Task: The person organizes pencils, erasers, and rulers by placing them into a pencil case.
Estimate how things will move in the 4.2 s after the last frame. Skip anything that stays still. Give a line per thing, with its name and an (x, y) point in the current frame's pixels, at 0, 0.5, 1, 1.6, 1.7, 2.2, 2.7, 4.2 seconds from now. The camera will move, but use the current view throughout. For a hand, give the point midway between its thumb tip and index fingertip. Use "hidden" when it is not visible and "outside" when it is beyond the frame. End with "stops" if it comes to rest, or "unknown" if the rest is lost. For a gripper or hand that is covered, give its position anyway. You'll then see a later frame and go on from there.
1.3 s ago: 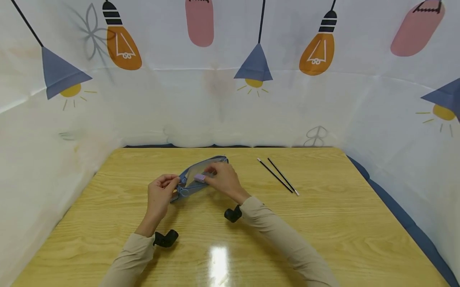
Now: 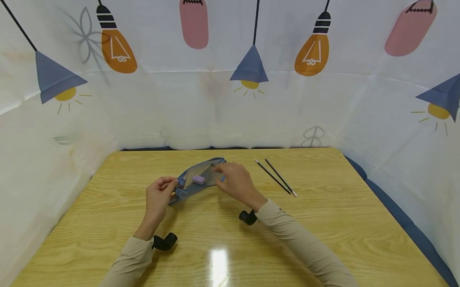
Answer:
right hand: (214, 177) (224, 174) (231, 173) (240, 168) (242, 168) (249, 166) (256, 167) (266, 169)

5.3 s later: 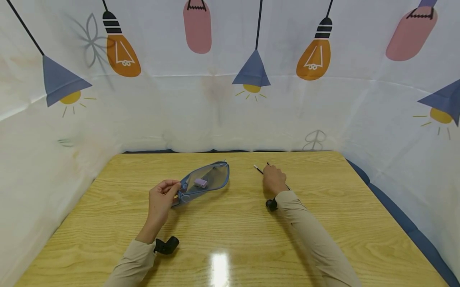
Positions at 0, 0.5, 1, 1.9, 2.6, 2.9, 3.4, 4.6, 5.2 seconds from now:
black pencil with white tip: (272, 179) (273, 178) (274, 179) (273, 177) (270, 176) (270, 176) (268, 176) (252, 173) (243, 173)
right hand: (268, 179) (268, 176) (268, 176) (266, 173) (263, 174) (263, 174) (262, 173) (251, 174) (241, 174)

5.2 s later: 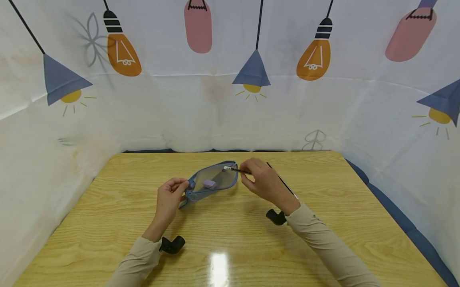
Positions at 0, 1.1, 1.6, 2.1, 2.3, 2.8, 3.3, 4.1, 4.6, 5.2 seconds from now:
black pencil with white tip: (244, 172) (229, 177) (226, 179) (223, 180) (221, 181) (216, 184) (211, 187) (207, 193) (208, 193) (212, 190)
right hand: (242, 174) (226, 180) (222, 185) (220, 185) (219, 186) (216, 186) (212, 188) stops

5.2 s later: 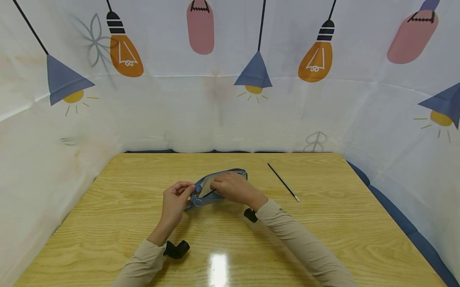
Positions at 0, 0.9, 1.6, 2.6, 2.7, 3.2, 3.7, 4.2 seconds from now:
black pencil with white tip: (213, 191) (216, 187) (219, 184) (221, 180) stops
right hand: (213, 191) (217, 186) (224, 182) (238, 174) (240, 172) (251, 168) (262, 165) (269, 166)

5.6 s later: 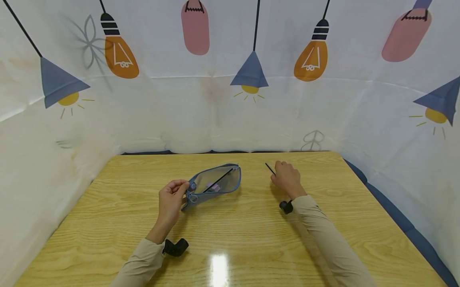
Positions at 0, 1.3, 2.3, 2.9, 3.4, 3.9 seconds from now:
black pencil with white tip: (275, 174) (278, 178) (280, 179) (283, 178) stops

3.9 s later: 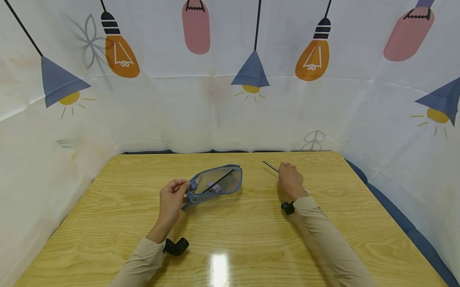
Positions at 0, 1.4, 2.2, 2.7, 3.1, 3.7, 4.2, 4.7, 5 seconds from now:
black pencil with white tip: (286, 177) (281, 172) (267, 167) (261, 166) (253, 168) (242, 172) (234, 176) (229, 180) (225, 182)
right hand: (285, 174) (279, 171) (266, 168) (258, 166) (251, 169) (241, 174) (233, 179) (229, 183) (228, 184)

